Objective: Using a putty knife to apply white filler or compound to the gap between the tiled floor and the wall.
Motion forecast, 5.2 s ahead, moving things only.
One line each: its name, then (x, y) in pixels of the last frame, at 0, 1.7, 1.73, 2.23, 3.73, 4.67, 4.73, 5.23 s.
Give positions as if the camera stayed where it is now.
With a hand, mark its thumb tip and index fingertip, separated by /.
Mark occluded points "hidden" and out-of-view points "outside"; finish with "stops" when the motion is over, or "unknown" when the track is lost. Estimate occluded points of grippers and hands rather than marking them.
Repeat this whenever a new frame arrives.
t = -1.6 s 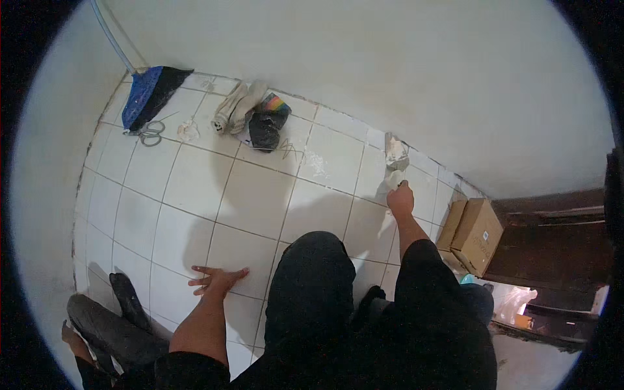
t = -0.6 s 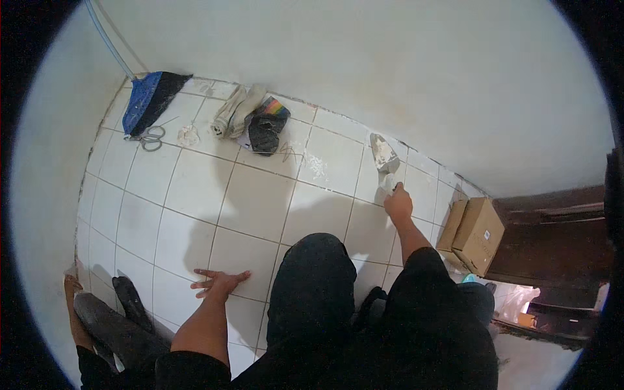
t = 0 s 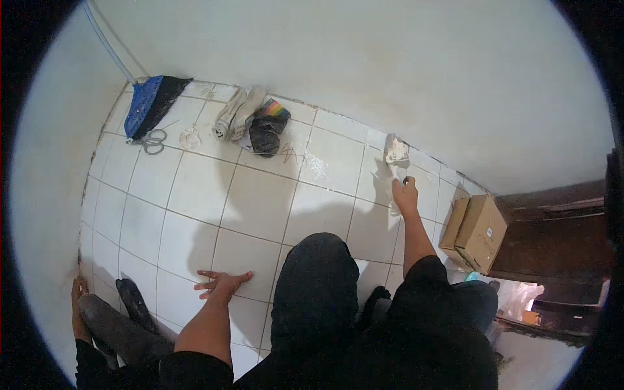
putty trowel with white-wrapped handle: (397, 161) (389, 174) (395, 173) (377, 181) (395, 178) (385, 168) (391, 166) (383, 163)
right hand: (395, 184)/(405, 180) (384, 195)/(390, 183) (385, 195)/(391, 183) (376, 201)/(386, 188) (386, 198)/(392, 191) (388, 186)/(390, 181) (393, 184)/(396, 181) (389, 182)/(391, 174)

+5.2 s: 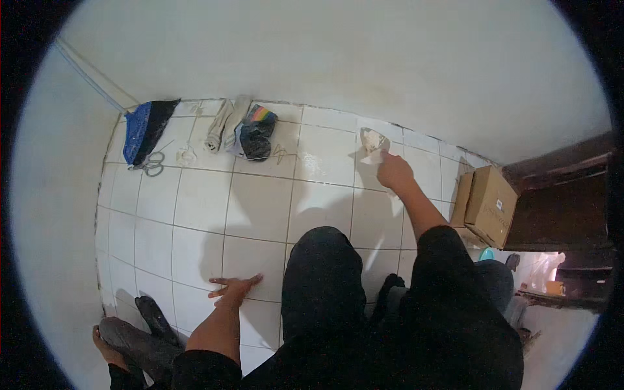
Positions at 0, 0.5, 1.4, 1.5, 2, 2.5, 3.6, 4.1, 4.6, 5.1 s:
putty trowel with white-wrapped handle: (375, 149) (373, 153) (369, 159) (369, 158) (370, 153) (373, 150) (375, 150) (374, 150) (370, 167) (368, 156)
right hand: (384, 167)/(386, 160) (378, 175)/(382, 165) (377, 180)/(382, 164) (380, 179)/(384, 163) (385, 159)/(386, 156) (386, 154)/(389, 153) (390, 155)/(391, 151) (386, 159)/(387, 152) (385, 171)/(385, 167) (385, 164)/(384, 158)

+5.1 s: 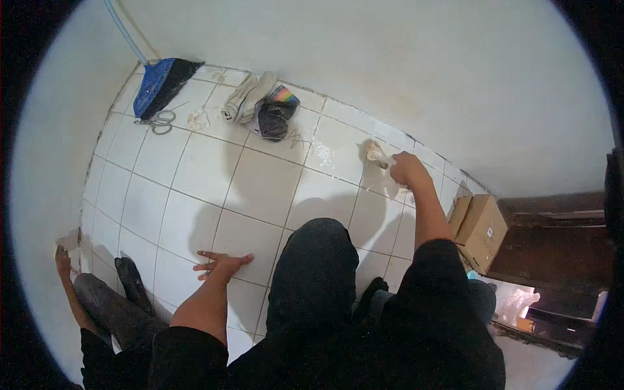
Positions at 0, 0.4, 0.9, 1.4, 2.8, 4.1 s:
putty trowel with white-wrapped handle: (381, 159) (384, 155) (382, 155) (381, 166) (384, 154) (373, 174)
right hand: (396, 171)/(396, 165) (395, 164)/(398, 161) (400, 164)/(398, 160) (398, 171)/(398, 166) (382, 176)/(383, 177) (369, 203)/(382, 194)

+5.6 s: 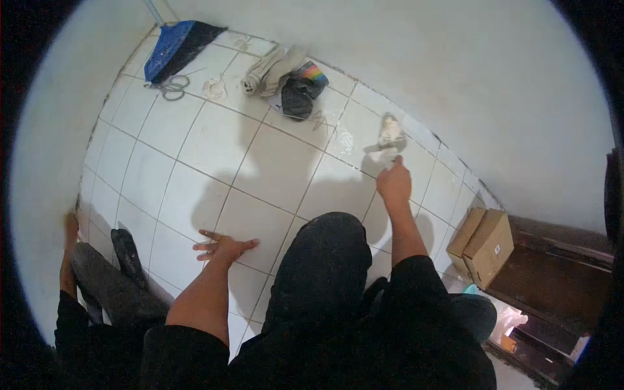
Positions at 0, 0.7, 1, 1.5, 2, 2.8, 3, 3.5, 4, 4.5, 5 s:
putty trowel with white-wrapped handle: (391, 141) (371, 144) (383, 142) (381, 143) (383, 137) (468, 208) (456, 222) (465, 224) (458, 224) stops
right hand: (384, 171)/(395, 159) (378, 175)/(385, 157) (386, 176)/(393, 156) (391, 175)/(394, 160) (401, 167)/(400, 154) (488, 231)/(489, 213) (480, 235)/(480, 214) (488, 239)/(489, 216) stops

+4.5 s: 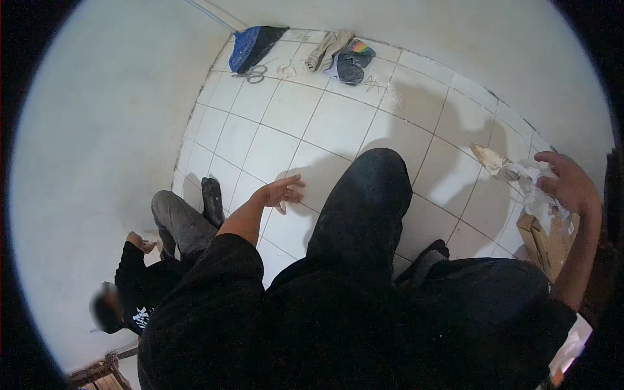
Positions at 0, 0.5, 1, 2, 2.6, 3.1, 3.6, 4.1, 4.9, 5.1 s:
putty trowel with white-wrapped handle: (507, 169) (508, 169) (506, 169) (497, 163) (432, 126) (417, 136) (411, 154) (419, 143) (420, 134) (414, 121)
left hand: (299, 177)/(304, 187) (297, 170)/(299, 177) (293, 169)/(295, 173) (314, 184)/(273, 186) (322, 186)/(276, 186) stops
right hand: (545, 185)/(543, 159) (547, 185)/(545, 158) (545, 185)/(543, 159) (524, 178)/(526, 156) (464, 150)/(458, 130) (449, 152)/(447, 138) (439, 170)/(444, 160) (447, 155)/(453, 148) (453, 139)/(455, 130) (446, 133)/(448, 123)

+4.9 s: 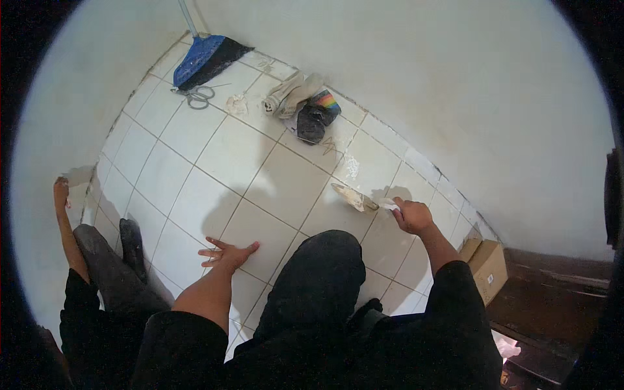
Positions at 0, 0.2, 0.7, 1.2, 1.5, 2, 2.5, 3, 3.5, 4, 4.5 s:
putty trowel with white-wrapped handle: (364, 202) (360, 189) (346, 202) (307, 197) (332, 175) (324, 178) (323, 186) (328, 186) (332, 182) (339, 182) (331, 179)
right hand: (396, 211)/(398, 202) (391, 206)/(393, 196) (378, 208)/(381, 197) (340, 209)/(345, 200) (351, 197)/(358, 197) (346, 196)/(355, 196) (349, 201)/(357, 199) (354, 197)/(364, 200) (353, 196)/(363, 200) (363, 198)/(370, 203) (356, 198)/(361, 201)

